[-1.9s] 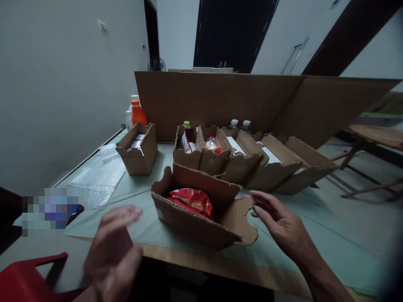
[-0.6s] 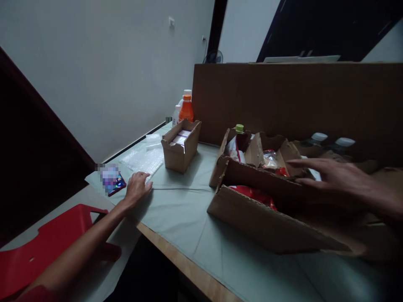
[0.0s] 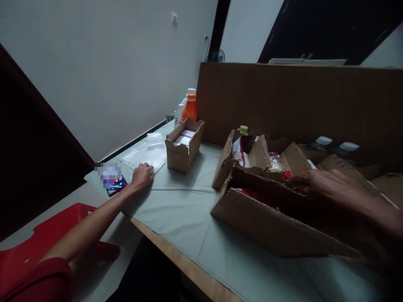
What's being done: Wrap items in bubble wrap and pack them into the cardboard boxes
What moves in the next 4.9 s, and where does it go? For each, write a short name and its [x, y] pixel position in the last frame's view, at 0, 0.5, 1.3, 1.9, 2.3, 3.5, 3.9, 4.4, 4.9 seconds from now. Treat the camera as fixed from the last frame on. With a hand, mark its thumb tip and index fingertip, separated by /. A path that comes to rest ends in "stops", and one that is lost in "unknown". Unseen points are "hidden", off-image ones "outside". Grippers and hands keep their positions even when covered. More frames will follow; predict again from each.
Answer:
bubble wrap sheet: [153, 159] [151, 166] [256, 286] [251, 280] [244, 275] [251, 266] [242, 271] outside [235, 295]
left hand: [152, 172]/[154, 171] [150, 164]/[153, 164] [216, 265]/[230, 262] [212, 263]/[222, 246] [204, 234]/[209, 237] [208, 252]/[210, 239] [210, 249]/[206, 248] [228, 251]/[242, 249] outside

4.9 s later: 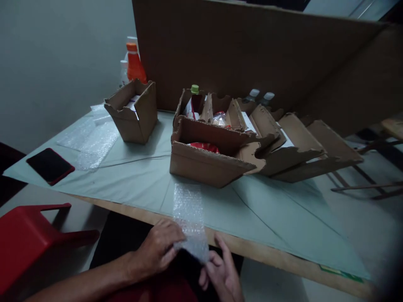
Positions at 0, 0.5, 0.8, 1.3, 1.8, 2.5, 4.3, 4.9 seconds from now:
bubble wrap sheet: [190, 218] [190, 211] [189, 210] [191, 215] [191, 209] [196, 234] hidden [232, 156]
left hand: [177, 245]/[188, 242] [174, 225]/[180, 205] [177, 237]/[187, 226] [173, 220]/[179, 221] [177, 208]/[178, 202] [190, 241]/[197, 235] [185, 177]/[195, 177] [171, 168]/[166, 150]
right hand: [209, 259]/[217, 234] [197, 222]/[200, 205] [198, 225]/[204, 207] [198, 227]/[192, 224] [196, 222]/[192, 216] [198, 237]/[198, 225] [230, 154]/[231, 156] [264, 177]/[265, 169]

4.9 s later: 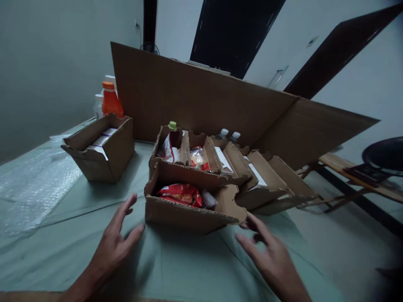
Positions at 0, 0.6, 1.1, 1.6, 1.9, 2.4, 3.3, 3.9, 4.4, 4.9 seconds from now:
cardboard box with red snack packets: [191, 201] [154, 234] [169, 241] [94, 214] [84, 206] [101, 196] [128, 152] stops
cardboard box with white and purple packs: [102, 148] [102, 148] [102, 148] [102, 148] [102, 148] [102, 148] [102, 148] [68, 192] [80, 260] [162, 210]
bubble wrap sheet: [208, 200] [190, 219] [198, 224] [128, 180] [120, 171] [123, 164] [137, 137] stops
left hand: [140, 223]/[135, 196] [118, 259]/[108, 228] [124, 269]/[118, 238] [69, 260]/[47, 236] [70, 261]/[45, 234] [105, 260]/[77, 231] [107, 176]/[93, 149] [71, 217]/[74, 227] outside [110, 205]/[122, 188]
right hand: [241, 229]/[241, 215] [195, 267]/[197, 252] [196, 274]/[200, 257] [136, 203]/[150, 176] [132, 193]/[143, 169] [141, 202]/[143, 186] [145, 199]/[147, 187] [148, 197]/[147, 187] [161, 246]/[165, 226] [169, 235]/[189, 210]

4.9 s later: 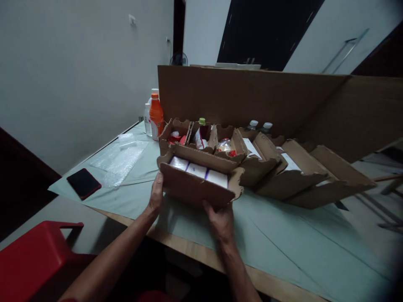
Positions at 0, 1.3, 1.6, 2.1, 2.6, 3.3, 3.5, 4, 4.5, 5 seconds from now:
cardboard box with white and purple packs: [198, 179] [206, 173] [206, 173] [206, 173] [206, 173] [203, 172] [200, 171] stops
long bubble wrap sheet: [123, 165] [126, 162] [160, 192] [201, 221] [196, 221] [196, 221] [196, 221] [196, 221] [196, 223] [165, 236]
left hand: [165, 172]/[169, 166] [130, 179]/[132, 182] [184, 209]/[186, 212] [173, 222]/[177, 220] [176, 217]/[183, 211] [177, 186]/[176, 175] [173, 185]/[170, 173] [173, 210]/[178, 209] [158, 205]/[156, 203] [143, 183]/[145, 184]
right hand: [204, 198]/[219, 187] [227, 207]/[233, 199] [189, 231]/[195, 210] [248, 231]/[251, 219] [200, 233]/[194, 218] [219, 193]/[220, 190] [222, 197]/[222, 192] [219, 234]/[215, 223] [240, 230]/[241, 230] [185, 272]/[189, 237]

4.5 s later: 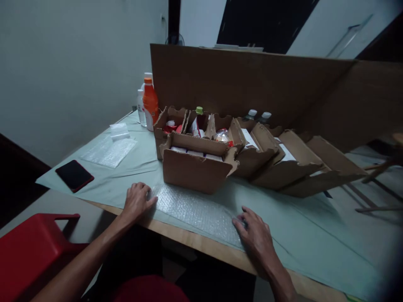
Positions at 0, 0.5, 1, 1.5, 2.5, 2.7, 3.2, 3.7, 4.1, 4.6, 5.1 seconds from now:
long bubble wrap sheet: [192, 211] [161, 225] [140, 216] [148, 194] [145, 189] [145, 191] [144, 192] [145, 188] [156, 206] [184, 228] [246, 152]
left hand: [153, 196]/[151, 194] [138, 174]/[139, 175] [135, 177]/[144, 166] [136, 203]/[140, 186] [133, 211]/[139, 199] [131, 204]/[137, 195] [133, 204]/[137, 192] [132, 191]/[133, 184] [148, 203]/[152, 196] [169, 201]/[176, 185] [171, 171]/[179, 168]
right hand: [234, 217]/[235, 217] [181, 258]/[184, 225] [142, 267]/[139, 255] [156, 211]/[161, 195] [150, 209]/[143, 204] [151, 203]/[147, 196] [149, 203]/[144, 197] [149, 195]/[146, 189] [156, 210]/[154, 209] [189, 223]/[186, 216] [252, 142]/[252, 140]

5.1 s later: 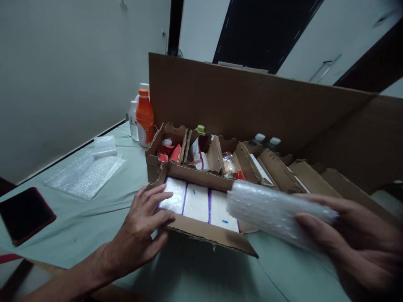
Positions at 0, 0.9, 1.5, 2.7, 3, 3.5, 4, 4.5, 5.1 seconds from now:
long bubble wrap sheet: [277, 214] [167, 301] [171, 292] [163, 292] [172, 282] [172, 280] [171, 300] [213, 190] [206, 194]
left hand: [163, 227]/[175, 222] outside outside/[156, 278] [139, 275]/[150, 248] [156, 283]/[165, 278] [146, 264]/[156, 243] [153, 297]/[161, 264] [183, 180]/[177, 181] unknown
right hand: [295, 210]/[287, 198] outside/[194, 285] [203, 276]/[204, 255] [191, 296]/[183, 282] [188, 286]/[186, 262] [204, 277]/[208, 265] outside [248, 194]/[250, 197] [231, 195]/[238, 195]

